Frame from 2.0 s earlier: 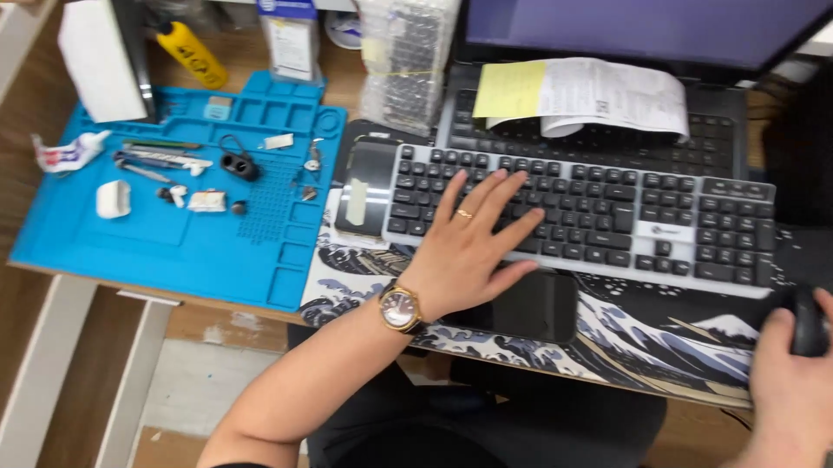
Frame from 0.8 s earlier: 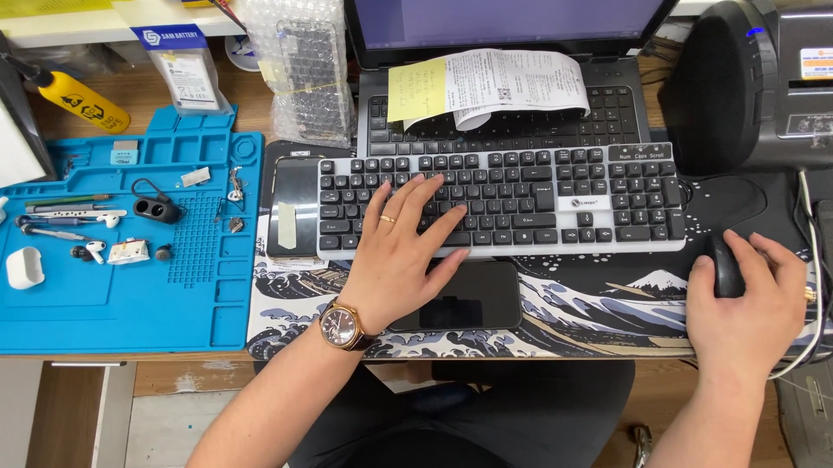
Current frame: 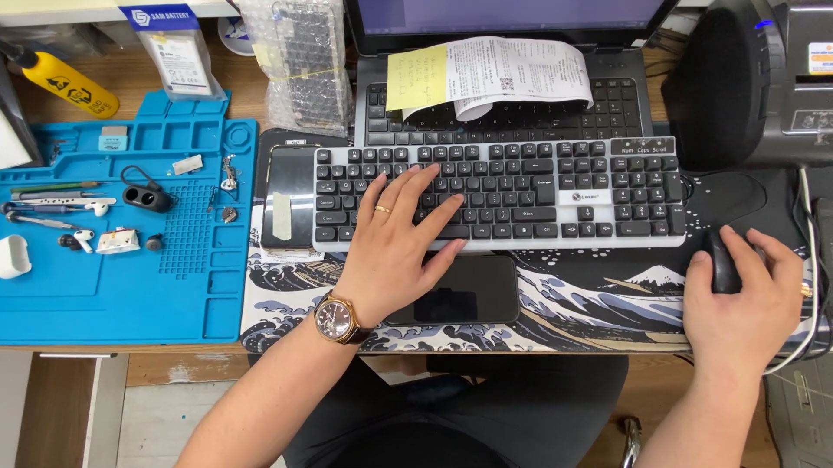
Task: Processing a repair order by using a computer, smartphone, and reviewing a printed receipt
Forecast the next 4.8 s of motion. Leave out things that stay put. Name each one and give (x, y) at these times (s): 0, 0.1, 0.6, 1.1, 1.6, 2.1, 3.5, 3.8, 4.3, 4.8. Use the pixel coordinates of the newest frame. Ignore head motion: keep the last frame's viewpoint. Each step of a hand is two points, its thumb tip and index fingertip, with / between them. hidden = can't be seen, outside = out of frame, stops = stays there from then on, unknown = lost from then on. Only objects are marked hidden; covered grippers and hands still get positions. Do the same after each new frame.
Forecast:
black computer mouse: (722, 261) (723, 261) (722, 261) (722, 261) (720, 259) (722, 261) (732, 261) (735, 261) stops
left hand: (459, 238)/(458, 199) (459, 237)/(457, 199) (457, 238)/(456, 199) (456, 235)/(452, 199) (455, 235)/(451, 199) (456, 235)/(443, 191) (465, 240)/(455, 194) stops
right hand: (708, 255)/(727, 230) (708, 255)/(727, 230) (708, 254)/(728, 229) (707, 254)/(725, 229) (707, 253)/(726, 228) (708, 255)/(729, 228) (721, 254)/(741, 230) (721, 254)/(742, 231) (718, 255)/(742, 230) (721, 253)/(758, 230)

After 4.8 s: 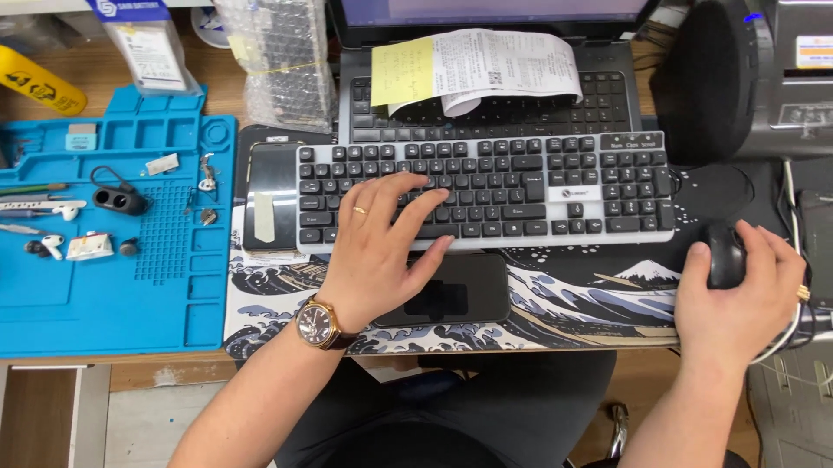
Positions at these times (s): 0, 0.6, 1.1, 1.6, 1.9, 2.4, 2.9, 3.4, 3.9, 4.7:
black computer mouse: (724, 255) (727, 253) (717, 252) (704, 249) (701, 249) (701, 249) (724, 253) (715, 250) (708, 251) (705, 252)
left hand: (445, 234)/(442, 196) (450, 230)/(447, 197) (444, 235)/(438, 219) (440, 235)/(435, 227) (437, 237)/(429, 230) (437, 237)/(431, 233) (439, 236)/(433, 232) (437, 241)/(429, 238) stops
right hand: (705, 249)/(741, 226) (709, 247)/(736, 226) (698, 247)/(726, 224) (687, 248)/(709, 217) (685, 246)/(704, 219) (682, 247)/(701, 220) (703, 253)/(737, 229) (693, 248)/(723, 224) (692, 247)/(715, 220) (688, 248)/(707, 222)

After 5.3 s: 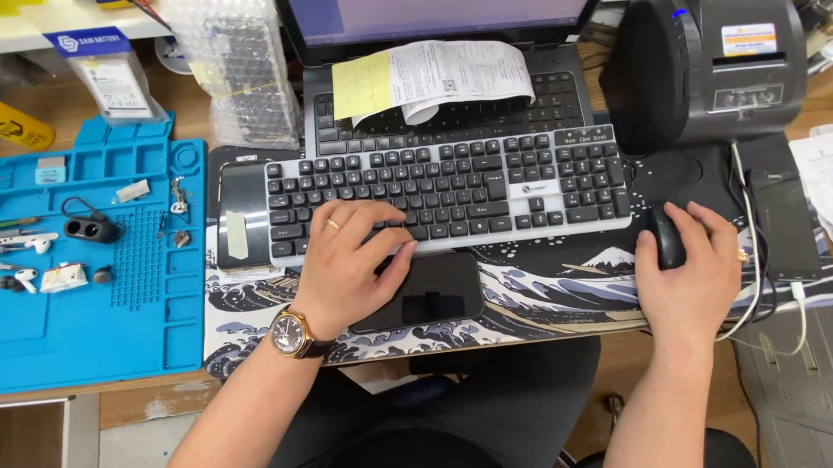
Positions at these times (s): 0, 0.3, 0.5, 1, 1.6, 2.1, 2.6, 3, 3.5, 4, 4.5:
left hand: (409, 238)/(403, 244) (409, 235)/(405, 242) (383, 235)/(381, 240) (310, 329)/(320, 322) (346, 342)/(333, 301) (305, 338)/(282, 297) (308, 335)/(300, 309) (310, 327)/(304, 300) (309, 325)/(304, 298) stops
right hand: (652, 235)/(669, 206) (653, 235)/(672, 206) (653, 235)/(674, 205) (662, 240)/(683, 217) (660, 229)/(680, 268) unknown

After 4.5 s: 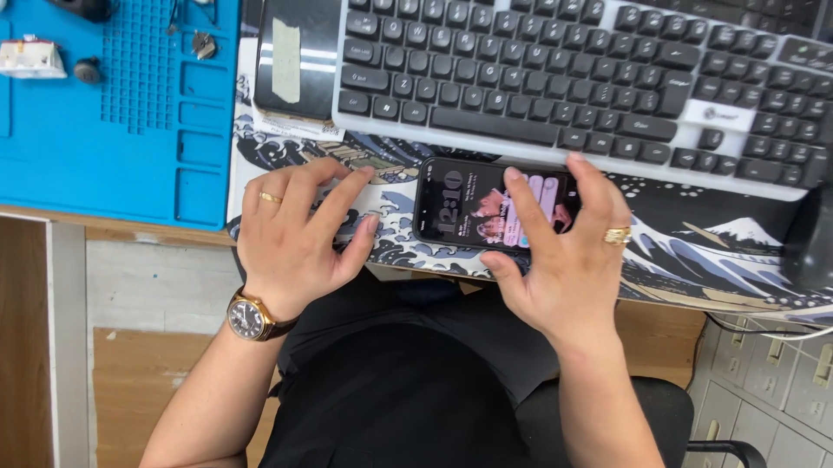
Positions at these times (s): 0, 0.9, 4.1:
black computer mouse: hidden outside (800, 229)
printed receipts with yellow note: outside outside (396, 194)
left hand: (372, 211)/(367, 171) (378, 215)/(372, 179) (348, 213)/(361, 167)
right hand: (488, 259)/(514, 175) outside (792, 210)/(784, 253)

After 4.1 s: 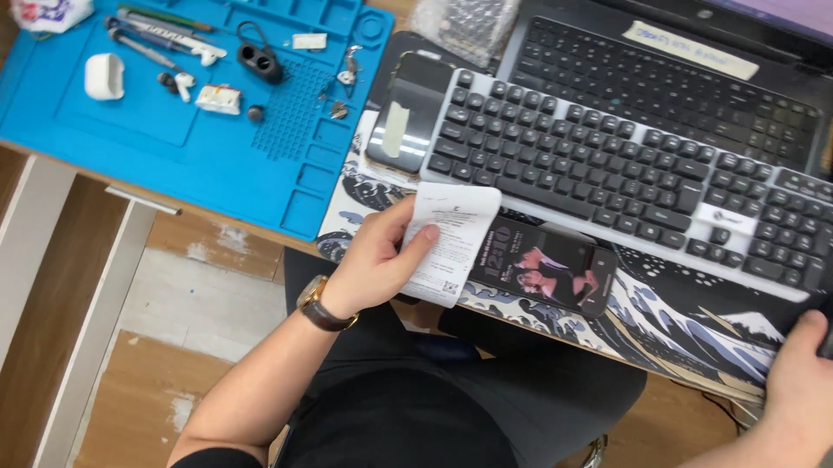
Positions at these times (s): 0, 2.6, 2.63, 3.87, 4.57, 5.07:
black computer mouse: (827, 333) hidden hidden outside stops
printed receipts with yellow note: (445, 243) (414, 210) (416, 208) (441, 211) (438, 212) (431, 208)
left hand: (435, 230)/(450, 199) (408, 201)/(373, 140) (408, 202)/(372, 141) (406, 199)/(418, 182) (422, 201)/(439, 182) (417, 200)/(424, 186)

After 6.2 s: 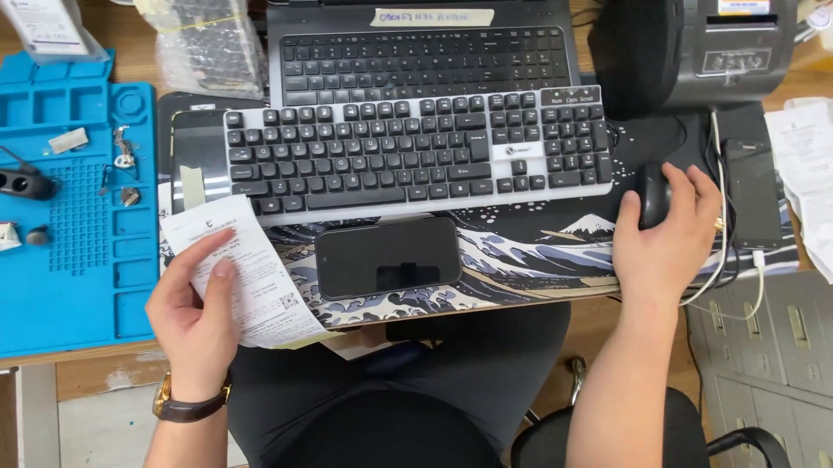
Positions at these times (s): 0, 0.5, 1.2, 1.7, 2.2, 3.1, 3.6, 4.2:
black computer mouse: (652, 196) (656, 198) (658, 201) (667, 201) (668, 202) (665, 203) (656, 203) (657, 201)
right hand: (636, 197)/(665, 169) (646, 195)/(670, 169) (647, 199)/(673, 175) (653, 198)/(676, 175) (655, 200)/(677, 175) (654, 198)/(678, 175) (643, 199)/(669, 172) (645, 198)/(670, 172)

